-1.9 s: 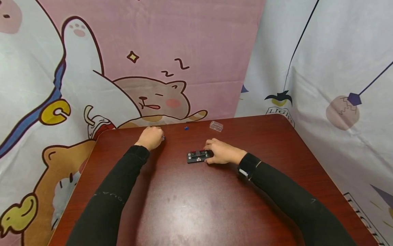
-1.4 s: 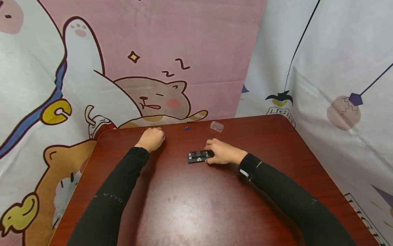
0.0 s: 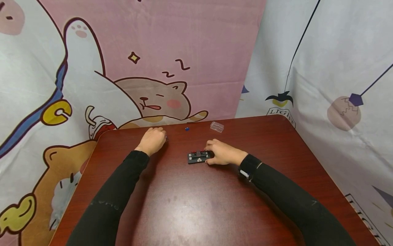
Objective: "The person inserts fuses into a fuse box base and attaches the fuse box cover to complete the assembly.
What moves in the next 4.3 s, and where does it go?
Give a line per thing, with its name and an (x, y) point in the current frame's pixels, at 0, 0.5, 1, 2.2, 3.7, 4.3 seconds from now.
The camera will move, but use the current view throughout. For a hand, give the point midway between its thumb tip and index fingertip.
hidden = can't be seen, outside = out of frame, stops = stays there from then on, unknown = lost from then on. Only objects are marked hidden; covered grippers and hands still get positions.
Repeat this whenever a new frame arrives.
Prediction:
small blue blade fuse: (170, 140) (175, 140) (186, 144) hidden hidden hidden
left hand: (162, 138) (173, 140) (184, 145) (199, 154) (202, 155) (202, 154)

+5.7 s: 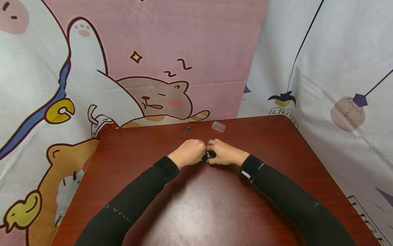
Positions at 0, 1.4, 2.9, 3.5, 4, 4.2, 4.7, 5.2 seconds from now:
left hand: (203, 155) (203, 156) (191, 145) (184, 135) (185, 130) stops

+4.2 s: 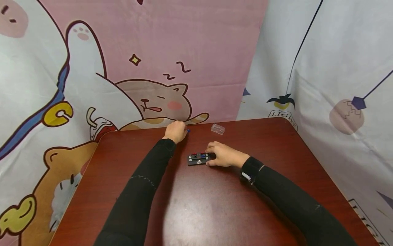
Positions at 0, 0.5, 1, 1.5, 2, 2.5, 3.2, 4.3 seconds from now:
small blue blade fuse: (188, 131) (188, 130) hidden hidden hidden hidden hidden (195, 149)
left hand: (185, 132) (187, 133) (187, 133) (185, 135) (184, 137) (183, 138) (185, 135) (193, 149)

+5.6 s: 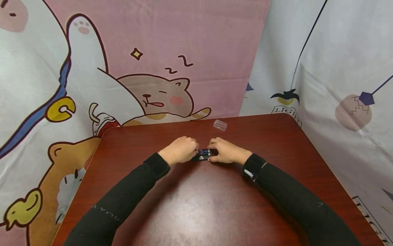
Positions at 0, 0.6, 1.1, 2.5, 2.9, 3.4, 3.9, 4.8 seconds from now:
right hand: (207, 156) (207, 156) (207, 156) (207, 156) (207, 155) (207, 156) (207, 156) (219, 129)

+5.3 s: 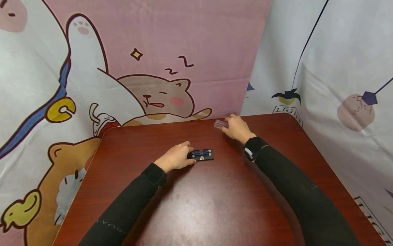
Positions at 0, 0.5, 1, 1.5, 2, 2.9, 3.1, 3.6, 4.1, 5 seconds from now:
clear plastic fuse box cover: (221, 125) (221, 125) (221, 125) (221, 125) (219, 126) (206, 137) (204, 139) (202, 144) (200, 147) (200, 150)
left hand: (194, 157) (194, 158) (194, 158) (194, 157) (194, 157) (193, 157) (193, 157) (193, 157) (196, 149) (196, 152)
right hand: (224, 125) (225, 125) (224, 126) (224, 128) (223, 128) (211, 138) (209, 140) (206, 144) (205, 148) (204, 151)

